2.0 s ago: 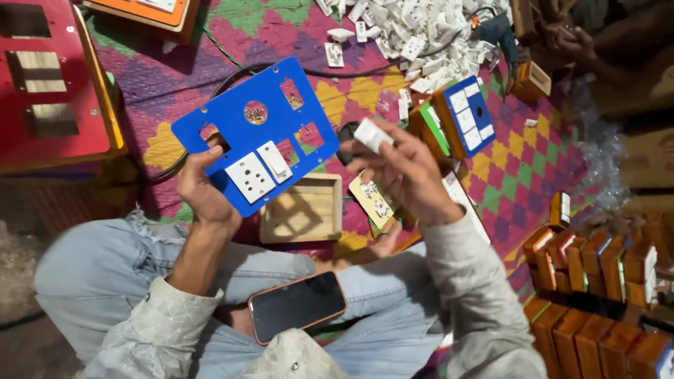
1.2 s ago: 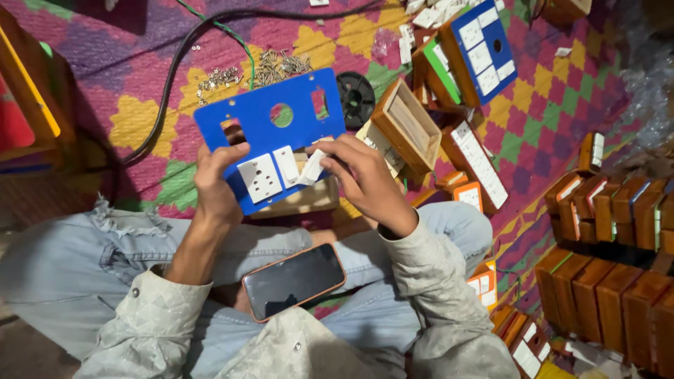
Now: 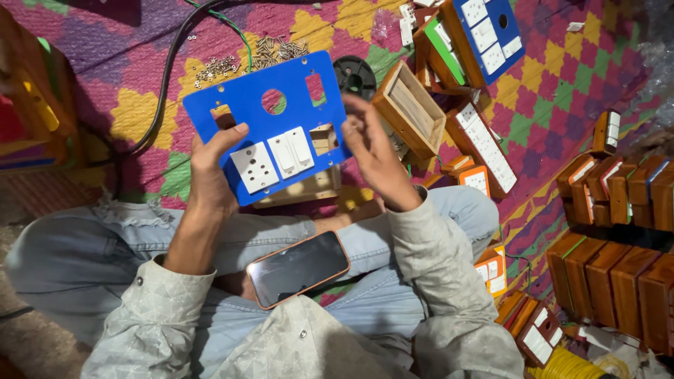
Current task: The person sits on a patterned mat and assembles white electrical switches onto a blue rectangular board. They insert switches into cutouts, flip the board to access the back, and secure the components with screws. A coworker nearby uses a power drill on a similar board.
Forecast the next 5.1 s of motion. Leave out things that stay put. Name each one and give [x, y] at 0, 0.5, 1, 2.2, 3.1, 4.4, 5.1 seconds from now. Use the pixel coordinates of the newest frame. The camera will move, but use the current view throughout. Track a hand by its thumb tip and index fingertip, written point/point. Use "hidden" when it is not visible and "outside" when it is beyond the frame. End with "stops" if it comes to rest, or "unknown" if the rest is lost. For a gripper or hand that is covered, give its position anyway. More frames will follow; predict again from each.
blue switchboard plate with cutouts: [268, 126] [274, 123] [224, 124] [232, 112] [224, 110] [207, 99] [207, 102]
white rocker switch: [300, 148] [302, 148] [259, 147] [263, 136] [255, 124] [249, 119] [249, 125]
left hand: [241, 130]/[250, 115] [299, 190]/[279, 110] [260, 181]/[234, 110] [263, 170]/[234, 93] [248, 153]/[224, 79] [254, 150]/[214, 74] [248, 148]/[223, 89]
right hand: [337, 131]/[339, 104] [340, 125]/[332, 124] [319, 105]/[314, 101] [301, 80]/[302, 73] [312, 45]/[311, 46] [243, 107]/[241, 98] [247, 111]/[243, 99]

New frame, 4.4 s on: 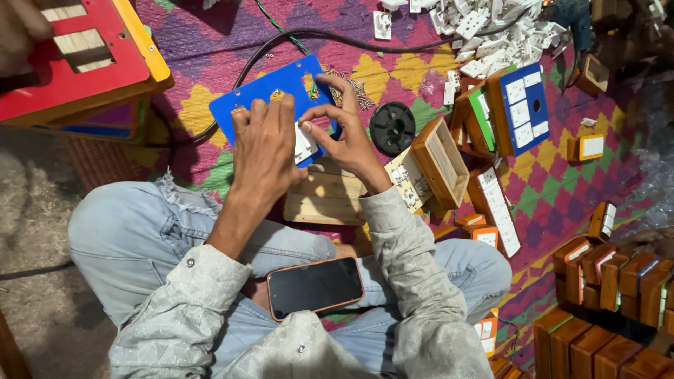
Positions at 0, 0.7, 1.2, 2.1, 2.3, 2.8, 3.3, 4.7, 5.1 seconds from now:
blue switchboard plate with cutouts: [276, 117] [273, 118] [271, 121] [278, 121] [294, 100] [287, 86] [264, 91] [358, 175] [357, 175]
white rocker switch: [306, 142] [304, 147] [303, 149] [308, 149] [313, 132] [290, 101] [267, 87] [348, 167] [347, 168]
left hand: [300, 169]/[291, 98] [294, 166]/[292, 112] [293, 167]/[292, 117] [297, 164]/[300, 120] [313, 162]/[304, 108] [310, 133]/[277, 100] [261, 101]/[255, 108] [321, 164]/[350, 165] [322, 165]/[350, 167]
right hand: [303, 130]/[304, 123] [304, 134]/[303, 123] [302, 136]/[302, 124] [309, 129]/[321, 120] [368, 92]/[372, 83] [356, 106]/[355, 106] [313, 115]/[315, 108] [369, 180]/[374, 170] [366, 178]/[372, 169]

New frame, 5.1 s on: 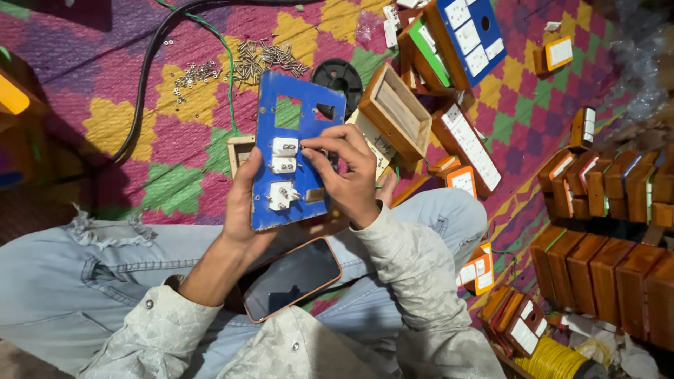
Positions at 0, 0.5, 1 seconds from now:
left hand: [252, 150]/[288, 144] [253, 151]/[287, 142] [239, 147]/[283, 135]
right hand: [305, 153]/[308, 141] [304, 153]/[308, 141] [298, 166]/[305, 144]

